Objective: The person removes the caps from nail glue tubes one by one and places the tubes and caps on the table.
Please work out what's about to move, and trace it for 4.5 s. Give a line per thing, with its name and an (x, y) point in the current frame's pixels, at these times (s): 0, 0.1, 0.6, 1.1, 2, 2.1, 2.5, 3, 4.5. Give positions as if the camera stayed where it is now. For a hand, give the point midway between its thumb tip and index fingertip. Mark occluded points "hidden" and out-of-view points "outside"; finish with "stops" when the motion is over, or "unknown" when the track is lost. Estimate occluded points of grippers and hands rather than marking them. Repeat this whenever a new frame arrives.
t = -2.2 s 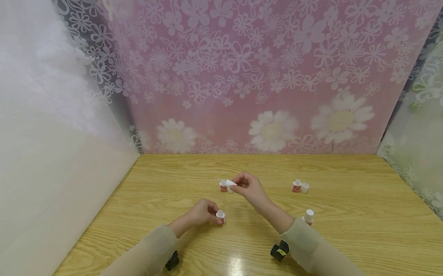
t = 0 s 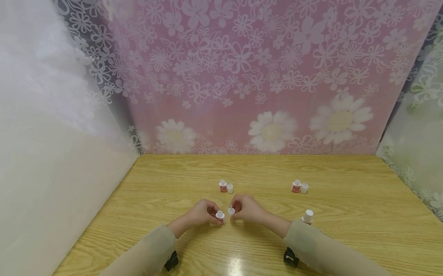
left hand: (226, 219) (225, 219) (226, 219) (226, 220) (226, 212) (226, 208) (233, 200) (258, 196) (305, 208)
right hand: (236, 214) (236, 214) (234, 217) (234, 218) (235, 211) (236, 207) (243, 201) (261, 195) (312, 201)

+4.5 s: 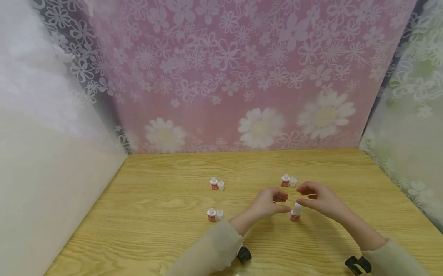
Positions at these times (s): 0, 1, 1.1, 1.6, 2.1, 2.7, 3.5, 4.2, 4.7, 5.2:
left hand: (293, 202) (298, 210) (299, 211) (302, 215) stops
right hand: (300, 194) (300, 200) (300, 201) (299, 205) stops

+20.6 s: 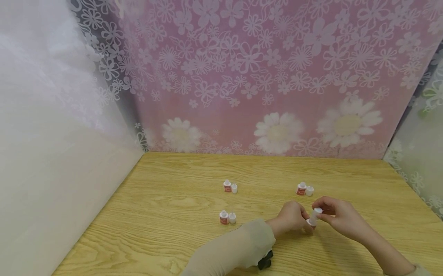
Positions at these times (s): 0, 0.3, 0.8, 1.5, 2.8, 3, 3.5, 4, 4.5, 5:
white nail glue brush cap: (317, 212) (317, 212) (320, 208) (326, 199) (330, 189) (329, 189) (328, 191) (329, 193) (330, 201) (327, 210)
right hand: (317, 211) (318, 210) (320, 204) (327, 195) (338, 194) (336, 194) (335, 198) (335, 195) (331, 201) (327, 211)

